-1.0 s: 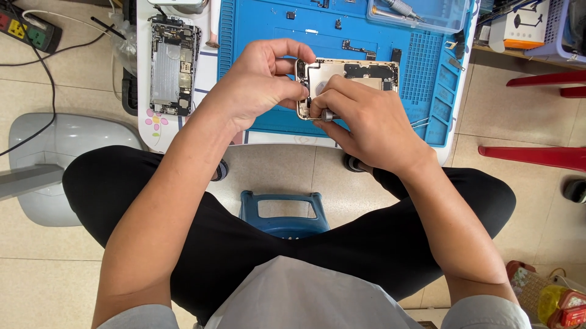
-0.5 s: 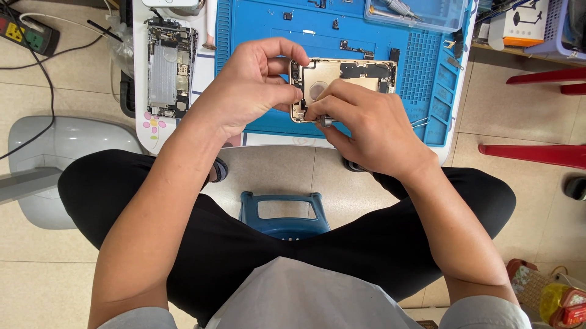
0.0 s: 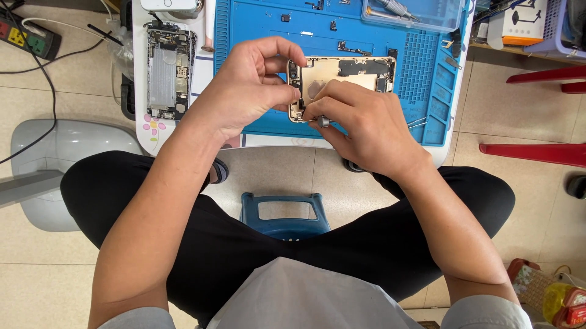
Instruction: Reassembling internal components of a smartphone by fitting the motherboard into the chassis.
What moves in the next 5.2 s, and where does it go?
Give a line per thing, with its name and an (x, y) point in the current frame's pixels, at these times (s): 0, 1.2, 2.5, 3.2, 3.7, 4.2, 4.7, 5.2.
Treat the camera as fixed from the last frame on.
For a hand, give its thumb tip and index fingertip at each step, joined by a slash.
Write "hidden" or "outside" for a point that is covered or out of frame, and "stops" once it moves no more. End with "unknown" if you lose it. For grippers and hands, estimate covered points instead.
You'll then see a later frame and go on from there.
gold smartphone chassis: (342, 87) (354, 76) (341, 138) (323, 138) (323, 140) (323, 140) (324, 145) (322, 156)
gray precision screwdriver with round silver cap: (324, 121) hidden (384, 97) (389, 100) (385, 103) (372, 99) (364, 100) (361, 96)
left hand: (297, 96)/(305, 67) (309, 95)/(302, 68) (324, 100)/(332, 83) (332, 108)/(350, 91) (331, 111)/(340, 97) (331, 109)/(343, 99) (331, 112)/(339, 102) (319, 106)/(334, 91)
right hand: (314, 115)/(309, 116) (331, 103)/(314, 109) (335, 98)/(351, 103) (345, 97)/(351, 99) (340, 99)/(349, 102) (344, 105)/(350, 102) (341, 112)/(345, 107) (336, 110)/(336, 107)

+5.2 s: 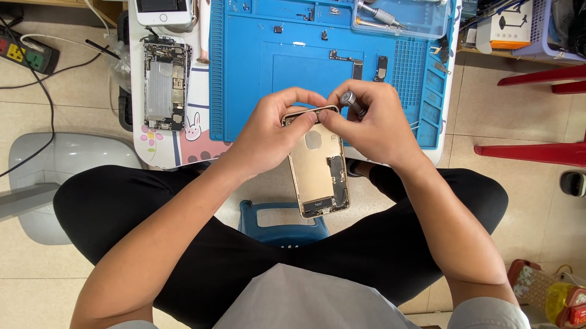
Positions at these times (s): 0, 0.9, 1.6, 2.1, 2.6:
gold smartphone chassis: (317, 162) (310, 149) (303, 83) (299, 82) (307, 84)
gray precision screwdriver with round silver cap: (353, 102) (357, 98) (360, 78) (338, 78) (403, 45)
left hand: (312, 113)/(326, 98) (305, 112)/(315, 98) (265, 72)/(259, 57) (265, 93)/(267, 71) (264, 92)/(268, 73)
right hand: (329, 116)/(329, 114) (329, 109)/(324, 103) (335, 79)/(332, 77) (327, 75)/(321, 71) (377, 31)/(365, 34)

